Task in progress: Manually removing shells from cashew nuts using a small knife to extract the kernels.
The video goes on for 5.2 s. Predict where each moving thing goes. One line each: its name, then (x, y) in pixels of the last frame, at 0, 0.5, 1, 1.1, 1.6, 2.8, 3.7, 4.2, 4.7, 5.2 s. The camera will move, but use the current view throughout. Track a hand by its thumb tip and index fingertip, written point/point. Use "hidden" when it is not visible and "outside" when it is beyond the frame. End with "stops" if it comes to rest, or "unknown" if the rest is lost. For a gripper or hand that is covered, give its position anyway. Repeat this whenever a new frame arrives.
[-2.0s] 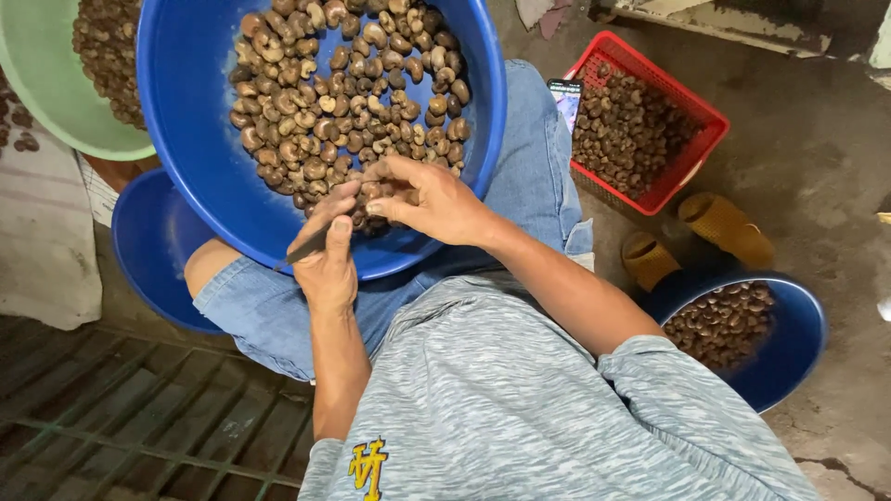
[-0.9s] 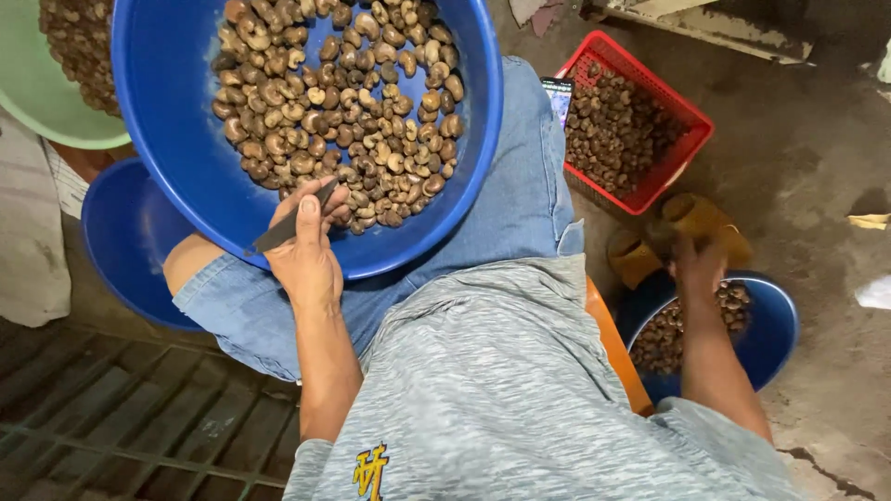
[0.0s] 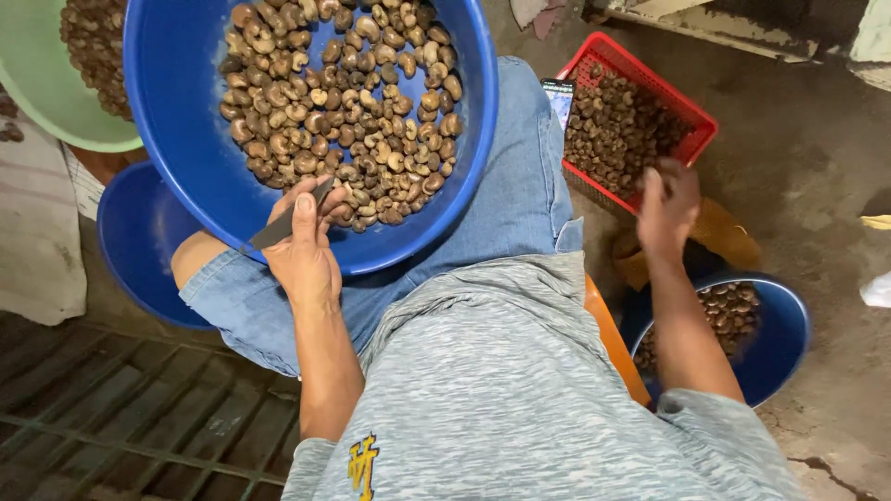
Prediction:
right hand: (652, 178)/(669, 167) (412, 102)/(402, 82) (404, 101)/(407, 93) (399, 112)/(387, 94) (351, 182)/(342, 155) (347, 175)/(336, 153) (346, 186)/(332, 156) (343, 192)/(331, 161) stops

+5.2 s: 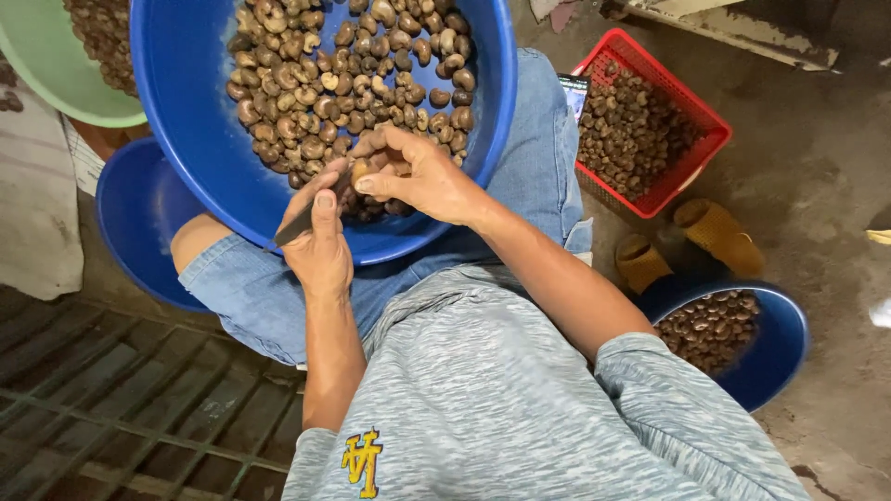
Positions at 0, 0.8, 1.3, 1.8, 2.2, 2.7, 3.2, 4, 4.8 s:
right hand: (364, 183)/(360, 151) (365, 179)/(367, 147) (363, 180)/(363, 150) (362, 170)/(355, 148) (365, 173)/(356, 169) (370, 167)/(352, 172) (369, 163)/(352, 150) (368, 168)/(352, 158) (369, 173)/(346, 147)

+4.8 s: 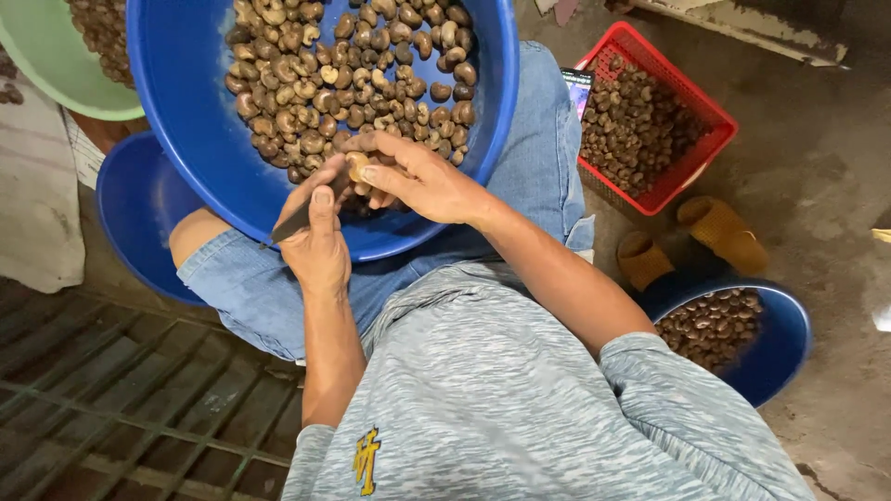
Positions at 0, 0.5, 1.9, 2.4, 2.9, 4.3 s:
small dark knife: (302, 214) (299, 208) (312, 198) (306, 201) (302, 202) (308, 194)
left hand: (322, 191)/(332, 173) (315, 190)/(325, 169) (326, 178)/(329, 162) (318, 184)/(322, 167) (313, 186)/(314, 172) (323, 175)/(326, 163)
right hand: (371, 168)/(349, 142) (372, 163)/(347, 138) (730, 323)/(734, 327) (630, 185)/(643, 166) (592, 125)/(620, 63) (622, 93)/(625, 83)

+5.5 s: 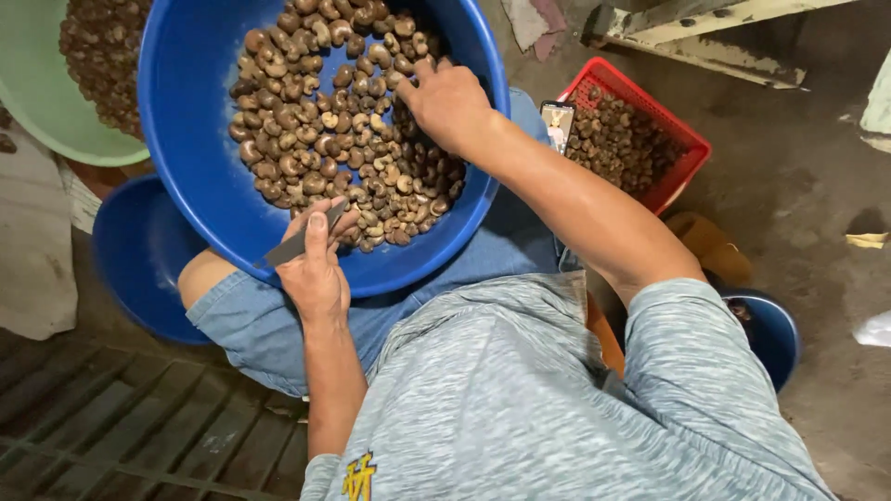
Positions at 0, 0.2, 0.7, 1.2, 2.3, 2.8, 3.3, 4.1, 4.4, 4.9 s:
right hand: (424, 98)/(417, 84) (415, 92)/(413, 83) (369, 201)/(364, 172) (372, 200)/(368, 178) (370, 203)/(368, 178) (365, 214)/(360, 191) (368, 212)/(363, 192) (365, 208)/(355, 184) (366, 211)/(359, 185) (367, 213)/(362, 188)

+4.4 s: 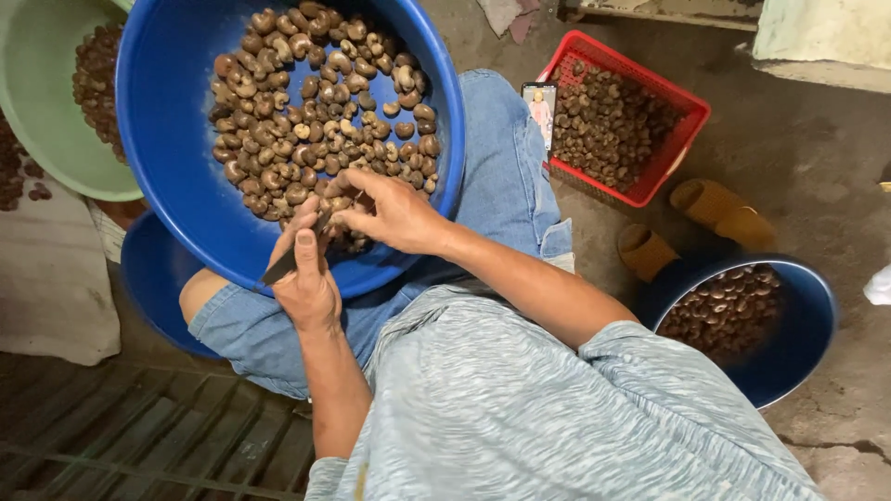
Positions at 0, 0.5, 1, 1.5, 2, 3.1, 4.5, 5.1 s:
right hand: (343, 214)/(334, 190) (344, 216)/(338, 193) (338, 212)/(328, 182) (342, 207)/(324, 182) (338, 203)/(327, 182) (340, 211)/(333, 188) (647, 157)/(655, 158) (716, 243)/(744, 243)

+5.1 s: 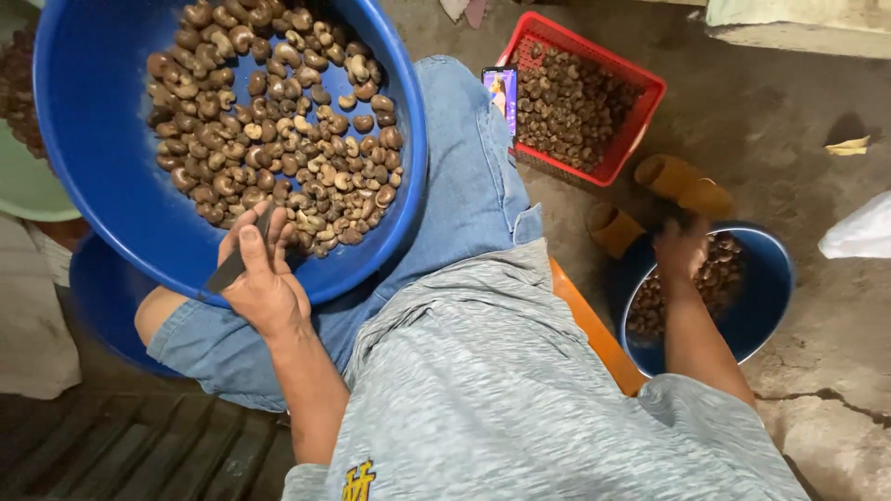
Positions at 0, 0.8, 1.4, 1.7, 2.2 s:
right hand: (669, 216)/(694, 213) (292, 100)/(264, 59) (332, 90)/(329, 78) (334, 123)/(328, 117) (284, 218)/(270, 193)

